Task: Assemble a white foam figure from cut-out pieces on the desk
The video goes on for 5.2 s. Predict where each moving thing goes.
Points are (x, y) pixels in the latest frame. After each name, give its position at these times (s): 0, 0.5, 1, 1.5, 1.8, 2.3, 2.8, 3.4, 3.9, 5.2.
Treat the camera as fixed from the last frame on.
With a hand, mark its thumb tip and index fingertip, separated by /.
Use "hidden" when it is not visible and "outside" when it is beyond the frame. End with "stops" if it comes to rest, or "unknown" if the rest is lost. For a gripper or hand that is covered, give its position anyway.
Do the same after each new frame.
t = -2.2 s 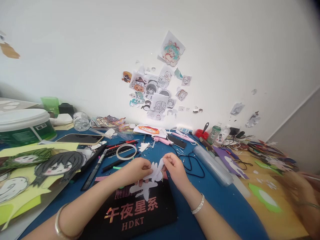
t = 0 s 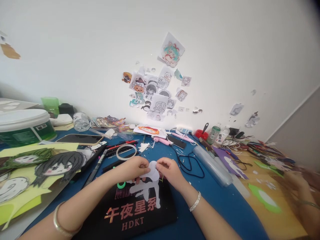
bunch of white cut-out figure pieces: (150, 182) (150, 181) (151, 181) (151, 181) (147, 184) (143, 186) (141, 187) (142, 186) (139, 184) (148, 182)
left hand: (153, 170)/(144, 173) (155, 168)/(146, 172) (156, 171)/(146, 174) (154, 169)/(144, 173) (146, 173)/(135, 177) (133, 172)/(133, 173) (126, 175)/(128, 171) (131, 190)/(128, 183) (124, 180)/(125, 183) (141, 176)/(138, 176)
right hand: (156, 165)/(156, 167) (157, 164)/(156, 166) (159, 160)/(159, 162) (158, 162)/(158, 164) (154, 175)/(156, 178) (148, 186)/(144, 172) (144, 196)/(136, 178) (144, 190)/(136, 178) (146, 186)/(137, 178) (157, 171)/(157, 171)

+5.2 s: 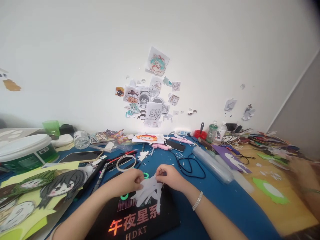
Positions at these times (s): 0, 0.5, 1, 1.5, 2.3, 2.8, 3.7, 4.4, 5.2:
bunch of white cut-out figure pieces: (150, 190) (150, 186) (150, 188) (149, 188) (150, 181) (147, 171) (150, 176) (145, 168) (143, 165)
left hand: (141, 185)/(138, 185) (151, 173)/(149, 175) (149, 170)/(146, 172) (149, 170)/(145, 173) (155, 174)/(152, 178) (147, 169)/(145, 171) (153, 176)/(147, 178) (146, 167)/(145, 171) (142, 165)/(140, 170)
right hand: (157, 178)/(157, 177) (156, 175)/(156, 170) (159, 191)/(157, 186) (159, 197)/(158, 186) (158, 173)/(158, 173) (154, 178)/(154, 174) (154, 173)/(154, 173) (141, 202)/(144, 204) (140, 192)/(142, 194)

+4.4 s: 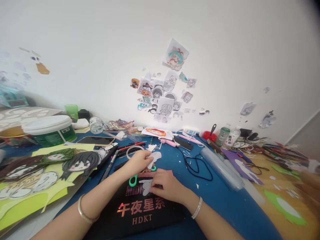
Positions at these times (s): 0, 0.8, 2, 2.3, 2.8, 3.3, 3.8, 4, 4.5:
bunch of white cut-out figure pieces: (154, 160) (152, 157) (156, 161) (152, 155) (151, 153) (156, 158) (150, 150) (150, 151) (152, 154)
left hand: (155, 159)/(153, 162) (151, 156)/(148, 161) (160, 162)/(157, 166) (155, 157)/(152, 160) (154, 156)/(150, 158) (161, 159)/(159, 162) (151, 148)/(149, 152) (152, 149)/(150, 154) (155, 154)/(151, 159)
right hand: (148, 191)/(151, 193) (147, 182)/(149, 184) (158, 159)/(158, 158) (157, 171)/(158, 167) (156, 179)/(157, 178) (159, 159)/(161, 157) (150, 187)/(151, 176) (149, 188)/(151, 181) (156, 169)/(156, 166)

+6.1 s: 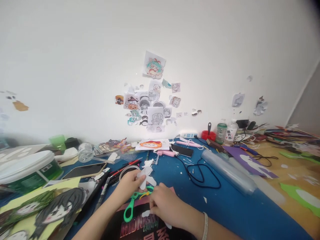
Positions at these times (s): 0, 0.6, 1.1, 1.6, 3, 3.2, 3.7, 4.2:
bunch of white cut-out figure pieces: (146, 176) (153, 185) (153, 182) (175, 165) (197, 169) stops
left hand: (148, 175)/(146, 179) (157, 180)/(157, 186) (155, 176)/(155, 181) (158, 179)/(154, 180) (148, 185)/(151, 188) (149, 186)/(153, 189) (151, 186)/(154, 190) (150, 187)/(155, 191)
right hand: (151, 210)/(152, 215) (156, 177)/(157, 178) (152, 177)/(153, 175) (178, 164)/(176, 163) (155, 194)/(155, 195) (156, 191)/(157, 194) (161, 181)/(161, 184) (157, 152)/(155, 148)

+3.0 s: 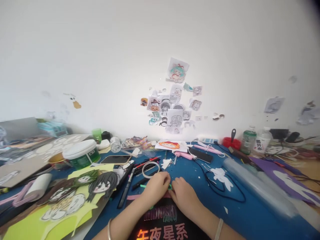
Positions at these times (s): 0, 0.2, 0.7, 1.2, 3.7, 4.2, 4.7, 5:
white sheet printed with grey templates: hidden hidden hidden hidden (138, 149) (140, 147) (143, 148) (152, 152)
white paper offcut: hidden hidden hidden hidden (184, 131) (175, 131) (159, 146) (159, 146)
left hand: (167, 180)/(170, 184) (168, 182)/(171, 186) (170, 183)/(172, 187) (169, 183)/(173, 188) (139, 155)/(135, 152) (136, 153)/(135, 149) (139, 155)/(143, 152) (151, 157)/(156, 157)
right hand: (173, 191)/(173, 191) (174, 188)/(174, 191) (179, 180)/(179, 183) (175, 152)/(173, 148) (195, 126)/(192, 126) (179, 129)/(178, 128) (167, 137)/(165, 134) (156, 164)/(158, 147)

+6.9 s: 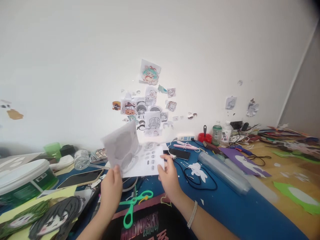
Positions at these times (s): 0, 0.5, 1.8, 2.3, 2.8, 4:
white sheet printed with grey templates: (136, 155) (122, 156) (120, 150) (139, 153) (152, 169) (153, 186)
left hand: (118, 168)/(118, 179) (103, 168)/(110, 170) (108, 168)/(113, 175) (136, 172)/(135, 170) (113, 158)/(125, 158) (130, 167)/(123, 155)
right hand: (159, 166)/(160, 158) (140, 186)/(146, 172) (144, 180)/(141, 174) (165, 156)/(164, 148) (179, 148)/(176, 145) (171, 156)/(174, 144)

